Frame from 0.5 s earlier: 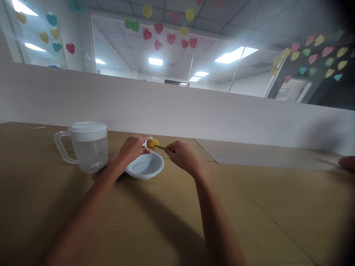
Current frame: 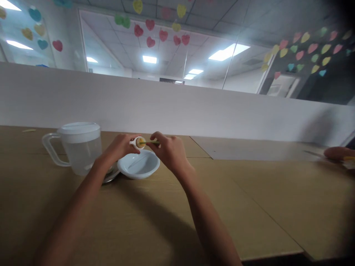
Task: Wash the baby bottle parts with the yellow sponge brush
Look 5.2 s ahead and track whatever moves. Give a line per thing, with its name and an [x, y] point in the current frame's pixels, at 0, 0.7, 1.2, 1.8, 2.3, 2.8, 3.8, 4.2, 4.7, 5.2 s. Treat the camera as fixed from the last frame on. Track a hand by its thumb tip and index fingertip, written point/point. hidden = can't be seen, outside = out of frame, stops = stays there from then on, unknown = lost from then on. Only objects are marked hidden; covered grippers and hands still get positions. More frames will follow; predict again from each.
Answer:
clear baby bottle with white handles: [136, 143] [141, 148] [135, 151] [137, 148] [155, 185] [147, 191] stops
yellow sponge brush with green handle: hidden hidden [172, 134] [169, 158] [164, 163] [163, 165] [161, 171] stops
thin wire straw brush: hidden hidden hidden hidden hidden hidden hidden [153, 139] [160, 122] [156, 126]
clear bottle nipple: hidden hidden hidden hidden [113, 158] [113, 158] hidden hidden [135, 138] [141, 140]
left hand: [141, 151]/[144, 141] [142, 154]/[147, 140] [134, 154]/[141, 147] [143, 147]/[138, 130] [161, 189]/[166, 168] [148, 195]/[158, 174] [117, 163]/[120, 164] [109, 162]/[109, 162] [137, 143]/[138, 144] [142, 145]/[143, 147]
right hand: [149, 141]/[152, 140] [149, 136]/[153, 141] [184, 125]/[185, 128] [172, 164]/[170, 163] [169, 179]/[168, 177] [166, 180]/[168, 176] [141, 158]/[140, 160] [150, 144]/[149, 142] [150, 128]/[150, 128] [148, 133]/[146, 132]

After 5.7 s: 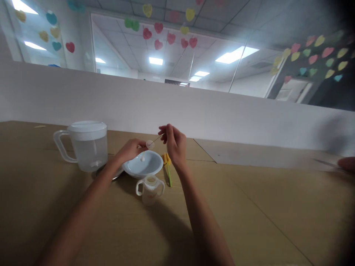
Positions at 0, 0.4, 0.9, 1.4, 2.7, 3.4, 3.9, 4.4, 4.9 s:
thin wire straw brush: [159, 137] [155, 143] [168, 136] [187, 126] [161, 155] [149, 161] [136, 167] stops
clear bottle nipple: [150, 144] [151, 145] [151, 144] [153, 147] [144, 148] [154, 153] [150, 178] stops
thin straw with white weighted ball: [143, 156] [141, 156] [142, 156] [149, 160] [141, 162] [151, 170] hidden hidden hidden
white bottle screw collar: [109, 168] [109, 168] [109, 168] [109, 168] [109, 168] [109, 168] [109, 168] [112, 157] [142, 145]
left hand: [149, 148]/[151, 149] [152, 148]/[151, 151] [151, 148]/[150, 152] [150, 148]/[150, 152] [146, 152]/[144, 155] [153, 164]/[156, 166] unknown
right hand: [166, 126]/[157, 130] [158, 132]/[152, 142] [153, 138]/[154, 145] [206, 119]/[202, 138] [167, 150]/[166, 156] [153, 156]/[152, 152] [146, 172]/[149, 161] [144, 164]/[148, 155] [142, 150]/[143, 141]

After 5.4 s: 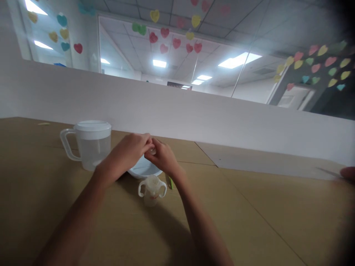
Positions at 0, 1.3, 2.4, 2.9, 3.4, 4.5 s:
white bottle screw collar: [152, 150] [154, 179] [153, 178] [151, 181] [150, 181] [150, 178]
right hand: [146, 152]/[147, 147] [156, 178]/[148, 175] [150, 167]/[149, 165] [146, 171]/[148, 165] [147, 177]/[147, 169] [150, 170]/[154, 159]

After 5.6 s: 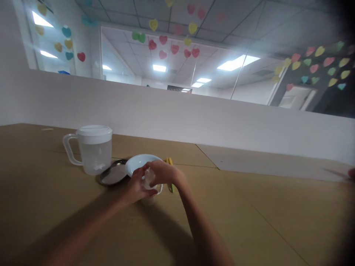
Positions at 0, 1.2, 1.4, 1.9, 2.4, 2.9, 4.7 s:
clear bottle cap: hidden [150, 175] [152, 172] [152, 172] [153, 171] [158, 169] [140, 167]
left hand: [154, 190]/[150, 166] [154, 190]/[150, 168] [154, 189]/[151, 172] [155, 189]/[152, 177] [155, 190]/[151, 177] [155, 190]/[153, 175] [155, 191]/[153, 181]

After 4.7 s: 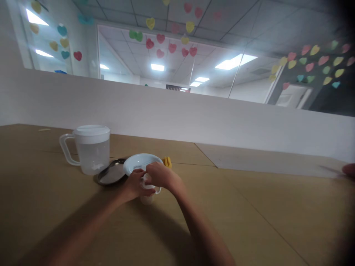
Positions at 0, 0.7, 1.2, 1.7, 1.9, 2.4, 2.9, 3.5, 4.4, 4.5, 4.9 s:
clear bottle nipple: hidden [148, 174] [156, 155] [148, 153] [147, 155] [164, 151] [152, 159] [142, 166] [157, 166] [157, 167] [160, 161]
thin straw with white weighted ball: hidden hidden [150, 171] [144, 169] [141, 169] [139, 165] hidden hidden hidden hidden hidden
white bottle screw collar: [148, 180] [148, 179] [154, 159] [147, 157] [145, 159] [163, 153] [150, 163] [139, 168] [134, 170] [134, 171] [136, 174]
left hand: [153, 190]/[152, 179] [153, 189]/[152, 173] [152, 190]/[149, 169] [142, 169]/[143, 166] [142, 168]/[141, 168] [137, 167]/[138, 167] [139, 167]/[138, 158] [143, 172]/[143, 161] [137, 171]/[136, 160] [137, 171]/[137, 163] [136, 172]/[138, 167]
right hand: [148, 180]/[147, 177] [155, 171]/[145, 173] [161, 152]/[154, 151] [154, 151]/[151, 149] [151, 153]/[149, 151] [168, 149]/[166, 147] [155, 156]/[154, 155] [140, 167]/[142, 165] [158, 165]/[157, 162] [158, 166]/[157, 164] [160, 163]/[157, 160]

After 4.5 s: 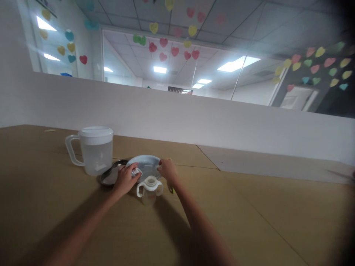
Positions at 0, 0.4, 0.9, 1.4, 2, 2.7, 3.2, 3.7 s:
white bottle screw collar: [136, 173] [138, 176] [145, 176] stops
translucent pitcher with white lid: [97, 151] [97, 151] [97, 151] [97, 147] [122, 154] [123, 159] [118, 156] [110, 149]
left hand: [139, 173]/[139, 164] [139, 174]/[140, 169] [83, 146]/[66, 144] [76, 137]/[73, 145] [122, 130]/[119, 129] [134, 139]/[131, 134] [129, 135]/[125, 131] [131, 134]/[129, 130]
right hand: [160, 168]/[159, 165] [162, 165]/[160, 161] [177, 157]/[173, 155] [184, 177]/[181, 176] stops

